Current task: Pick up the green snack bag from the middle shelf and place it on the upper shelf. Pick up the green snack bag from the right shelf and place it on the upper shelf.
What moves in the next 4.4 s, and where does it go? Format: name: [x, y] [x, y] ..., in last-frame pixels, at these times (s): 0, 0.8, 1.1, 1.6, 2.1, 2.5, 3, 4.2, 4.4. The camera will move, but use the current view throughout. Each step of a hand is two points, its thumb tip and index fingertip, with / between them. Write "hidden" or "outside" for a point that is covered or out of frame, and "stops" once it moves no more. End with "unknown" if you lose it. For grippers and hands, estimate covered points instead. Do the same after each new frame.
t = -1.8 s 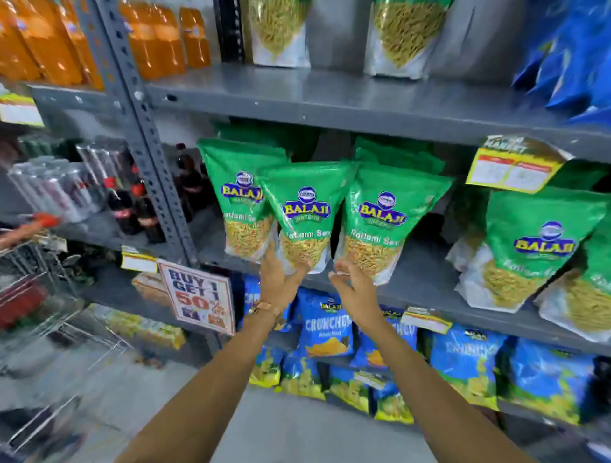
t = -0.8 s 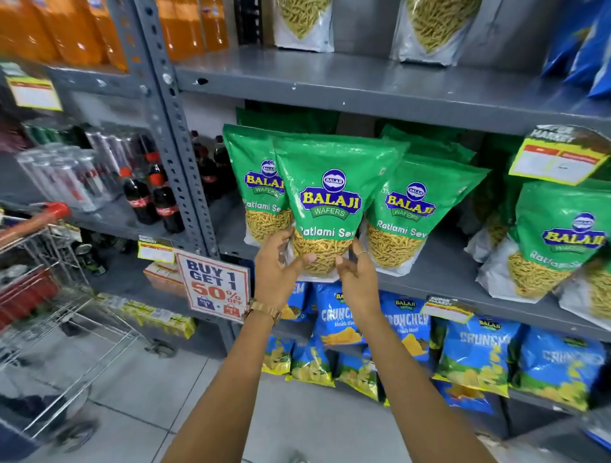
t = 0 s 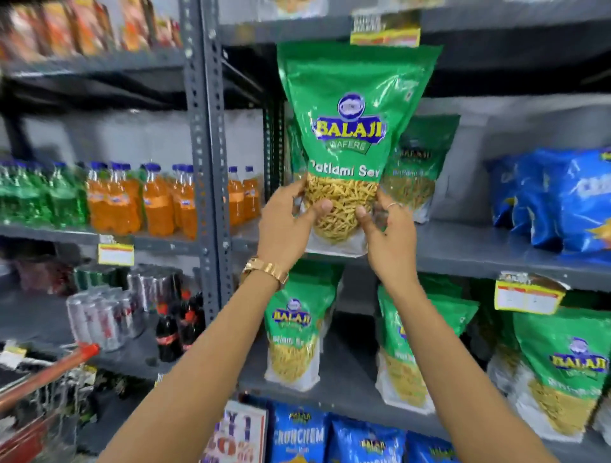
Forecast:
green Balaji Ratlami Sev bag: [348, 148] [289, 158] [290, 161] [422, 166] stops
green Balaji Ratlami Sev bag: outside outside outside outside outside outside outside [511, 162] [476, 182]
left hand: [333, 200]/[314, 177] [295, 198]/[289, 188] [297, 200]/[285, 187] [298, 220]/[291, 204] [454, 371]/[457, 351] outside outside [499, 202]/[470, 192] [464, 206]/[446, 213]
right hand: [358, 207]/[366, 189] [311, 202]/[322, 184] [317, 205]/[328, 185] [332, 214]/[337, 199] [539, 369]/[528, 357] outside outside [520, 217]/[534, 193] [484, 216]/[486, 210]

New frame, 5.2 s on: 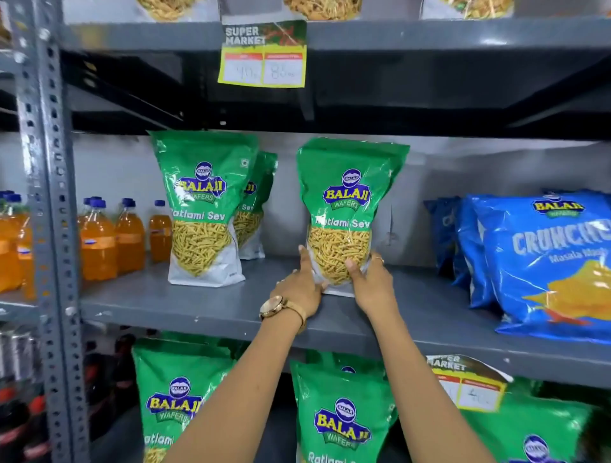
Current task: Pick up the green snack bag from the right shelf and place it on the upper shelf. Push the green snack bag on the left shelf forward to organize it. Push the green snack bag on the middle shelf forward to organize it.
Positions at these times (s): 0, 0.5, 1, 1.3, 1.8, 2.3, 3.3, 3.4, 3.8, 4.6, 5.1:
green Balaji Ratlami Sev bag: [345, 212] [337, 271] stops
green Balaji Ratlami Sev bag: [179, 406] [179, 406] [179, 406] [179, 406] [184, 417] [188, 416] [177, 411] stops
green Balaji Ratlami Sev bag: [342, 425] [342, 425] [342, 425] [342, 425] [342, 425] [342, 425] [342, 425] [342, 425] [346, 443] [347, 448] [329, 455]
left hand: [325, 281]/[301, 242] [320, 299]/[309, 268] [144, 438]/[130, 422] [134, 406]/[169, 402] [163, 404]/[185, 401] [154, 397]/[189, 395] outside/[183, 462] outside/[252, 443] [294, 416]/[320, 411] [295, 427]/[320, 428] outside/[278, 441]
right hand: [348, 258]/[365, 256] [358, 310]/[356, 294] [254, 433]/[241, 435] [240, 409]/[248, 406] [231, 410]/[221, 405] [235, 411]/[214, 409] outside outside [396, 435]/[374, 425] [375, 439]/[349, 435] [411, 458]/[409, 443]

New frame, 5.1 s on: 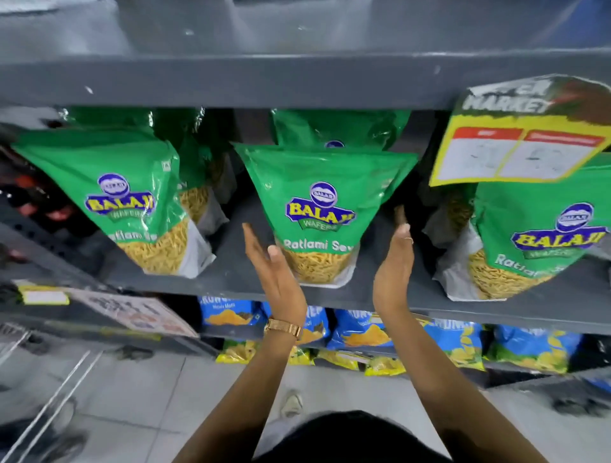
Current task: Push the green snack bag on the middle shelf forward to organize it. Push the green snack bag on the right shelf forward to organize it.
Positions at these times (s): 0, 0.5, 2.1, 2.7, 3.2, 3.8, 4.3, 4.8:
green Balaji Ratlami Sev bag: [539, 241] [539, 241] [502, 233] [553, 236] stops
left hand: [269, 245]/[249, 226] [456, 262]/[436, 234] [427, 216]/[448, 205] outside outside outside outside outside
right hand: [399, 230]/[401, 214] outside/[563, 290] [565, 218]/[540, 204] outside outside outside outside outside

